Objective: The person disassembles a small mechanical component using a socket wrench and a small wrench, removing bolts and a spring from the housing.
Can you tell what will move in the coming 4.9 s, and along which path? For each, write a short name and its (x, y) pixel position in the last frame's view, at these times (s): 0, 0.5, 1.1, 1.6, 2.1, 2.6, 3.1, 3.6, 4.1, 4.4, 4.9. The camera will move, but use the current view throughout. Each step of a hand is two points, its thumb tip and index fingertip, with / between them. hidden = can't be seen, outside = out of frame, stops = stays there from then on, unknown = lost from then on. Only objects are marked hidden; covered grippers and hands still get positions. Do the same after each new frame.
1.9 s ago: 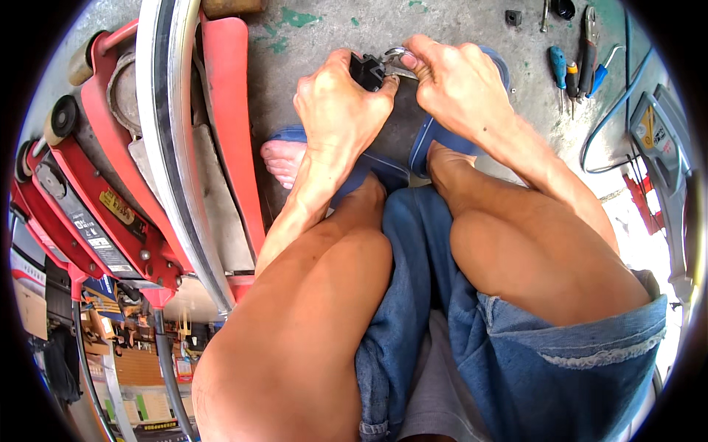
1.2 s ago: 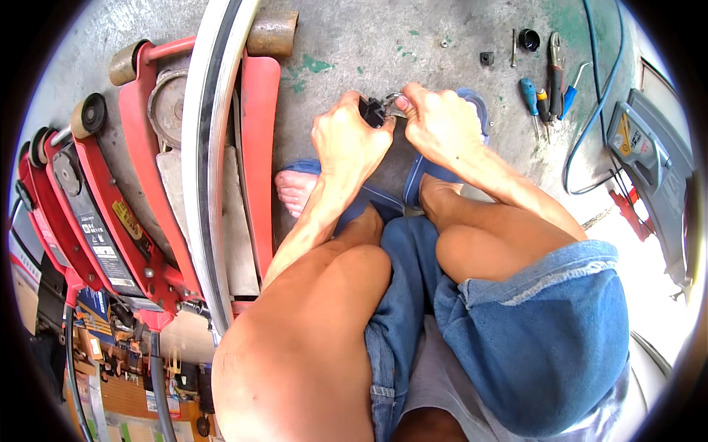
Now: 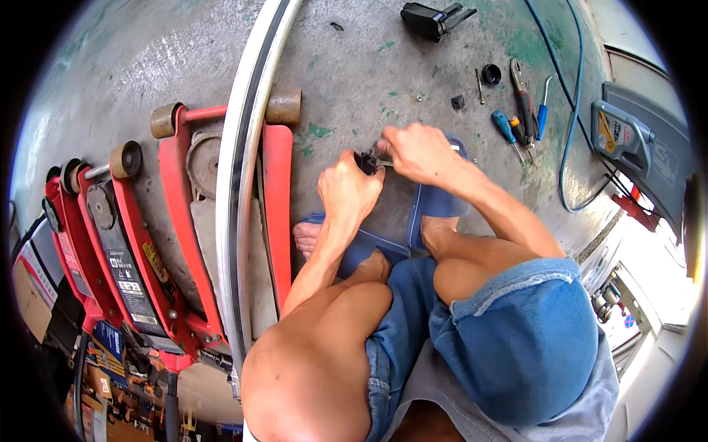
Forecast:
black plastic housing with bolt and spring: (365, 162) (361, 148) (340, 164) (386, 180) (423, 172) (418, 172) (407, 152) (410, 150) (438, 137) stops
small silver combination wrench: (385, 162) (393, 156) (442, 133) (477, 71) (466, 65) stops
silver socket wrench: hidden hidden hidden (486, 71) (476, 71) (477, 75) (477, 93) stops
left hand: (378, 168)/(356, 165) (378, 159)/(351, 151) (360, 138)/(354, 138) (379, 186)/(409, 141) (421, 193)/(433, 126) (411, 199)/(428, 126) (409, 171)/(401, 101) (413, 166)/(396, 94) (416, 156)/(410, 115) (405, 154)/(404, 120) (400, 158)/(399, 126)
right hand: (383, 145)/(394, 145) (402, 167)/(401, 151) (445, 138)/(447, 130) (486, 87)/(487, 80) (478, 84)/(480, 75) (477, 82)/(483, 68) (416, 197)/(418, 111) (414, 197)/(415, 115) (439, 167)/(445, 110) (443, 165)/(442, 111) (447, 162)/(441, 111)

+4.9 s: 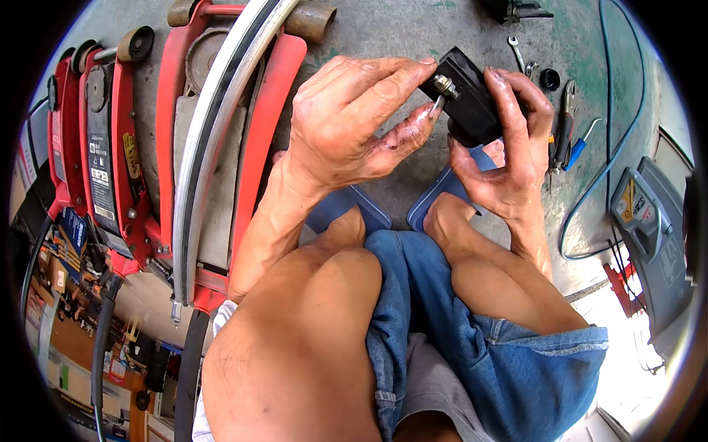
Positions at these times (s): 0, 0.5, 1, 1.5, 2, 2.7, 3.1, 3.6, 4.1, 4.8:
left hand: (418, 106)/(430, 66) (415, 107)/(426, 70) (413, 110)/(424, 74) (413, 107)/(420, 73) (418, 111)/(414, 79) (415, 114)/(411, 92) (415, 118)/(407, 88) stops
right hand: (469, 137)/(484, 73) (475, 136)/(484, 77) (480, 139)/(481, 81) (482, 142)/(479, 81) (485, 145)/(477, 88) (476, 135)/(484, 90) (481, 140)/(476, 97) (477, 140)/(476, 98) (474, 138)/(472, 98) (464, 130)/(477, 92)

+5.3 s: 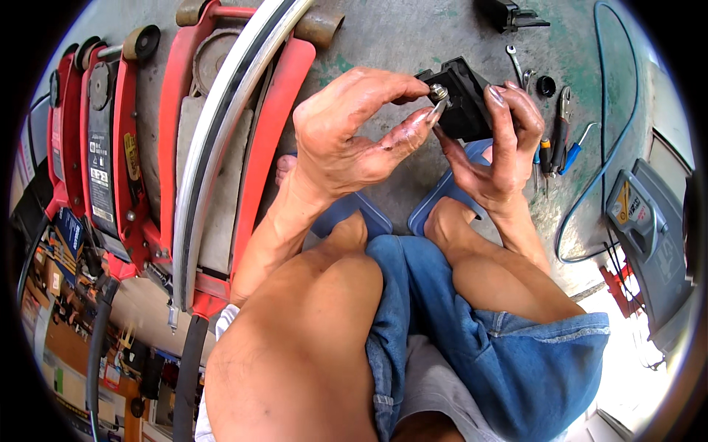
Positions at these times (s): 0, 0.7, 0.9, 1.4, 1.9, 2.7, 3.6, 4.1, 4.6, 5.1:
black plastic housing with bolt and spring: (461, 102) (426, 93) (401, 95) (394, 109) (370, 137) (401, 140) (399, 150) (401, 156) stops
small metal nut: hidden (459, 74) (459, 74) (459, 74) (459, 74) (460, 77) (467, 92) (434, 133) stops
left hand: (427, 122)/(415, 85) (457, 134)/(414, 52) (434, 125)/(386, 45) (398, 116)/(404, 72) (379, 115)/(390, 102) (419, 156)/(418, 111) (411, 158)/(420, 121) (415, 170)/(423, 131) unknown
right hand: (451, 137)/(472, 91) (432, 136)/(449, 91) (428, 142)/(425, 97) (410, 159)/(406, 127) (471, 88)/(474, 77) (464, 83)/(464, 75) (468, 103)/(467, 87) (444, 149)/(441, 131) (443, 150)/(437, 129) (444, 143)/(436, 124)

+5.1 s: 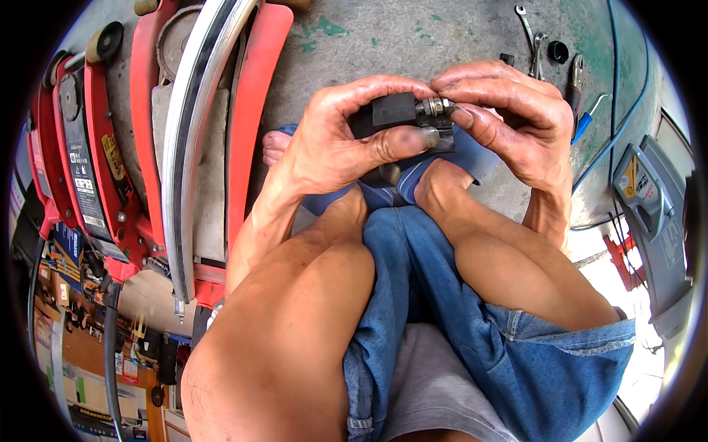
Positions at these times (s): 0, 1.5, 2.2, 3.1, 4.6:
small metal nut: (447, 106) (443, 108) (449, 113) (438, 117) (402, 90)
left hand: (425, 148)/(427, 95) (428, 152)/(419, 99) (435, 157)/(427, 97) (427, 152)/(423, 103) (376, 92)/(417, 78)
right hand: (454, 114)/(444, 92) (451, 115)/(451, 90) (448, 103)/(452, 87) (447, 116)/(446, 103) (421, 130)/(419, 79)

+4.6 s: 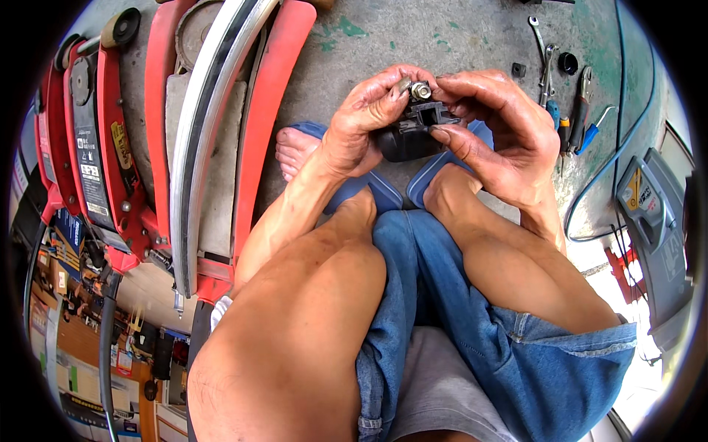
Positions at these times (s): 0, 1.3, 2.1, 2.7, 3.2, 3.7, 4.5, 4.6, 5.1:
black plastic housing with bolt and spring: (413, 123) (413, 107) (398, 97) (399, 98) (396, 100) (382, 92) (427, 109) (419, 114) (416, 136)
silver socket wrench: (547, 75) (547, 75) (547, 75) (547, 75) (547, 75) (553, 62) (564, 77) (555, 78) (492, 120)
small metal nut: (424, 92) (435, 87) (453, 88) (448, 94) (416, 84) (393, 63) (456, 85) (446, 86) hidden
left hand: (399, 92)/(435, 82) (411, 91)/(418, 69) (436, 111)/(407, 65) (436, 122)/(404, 72) (409, 101)/(407, 69) (375, 65)/(379, 52) (432, 84)/(439, 73) (423, 83)/(434, 78) (428, 99)/(442, 101)
right hand: (439, 132)/(441, 82) (447, 122)/(448, 73) (465, 112)/(475, 56) (451, 105)/(459, 59) (430, 88)/(430, 59) (536, 66)/(544, 58) (574, 67)/(560, 58) (572, 77)/(540, 56) (484, 136)/(477, 95)

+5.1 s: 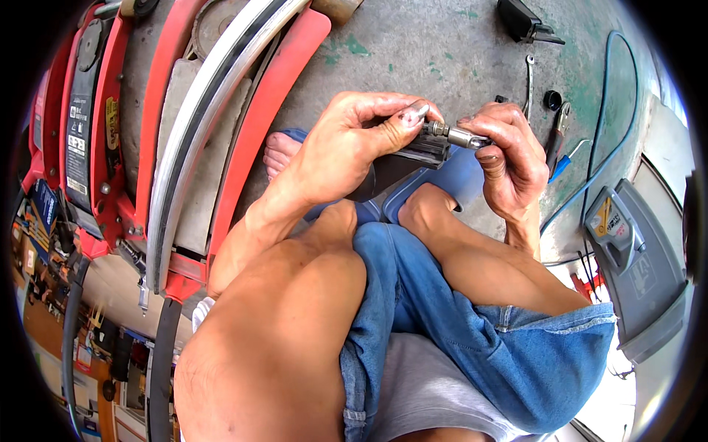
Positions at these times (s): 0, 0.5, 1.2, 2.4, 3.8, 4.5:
black plastic housing with bolt and spring: (406, 151) (400, 165) (401, 169) (406, 160) (427, 142) (433, 128)
silver socket wrench: (478, 140) (478, 143) (478, 150) (472, 139) (470, 115) (465, 103)
left hand: (422, 119)/(432, 123) (430, 124)/(439, 133) (435, 127)/(443, 139) (432, 124)/(439, 131) (428, 117)/(431, 95) (429, 111)/(432, 89)
right hand: (468, 155)/(465, 120) (468, 158)/(469, 122) (471, 167)/(472, 128) (461, 148)/(466, 116) (466, 127)/(466, 105) (466, 105)/(455, 92)

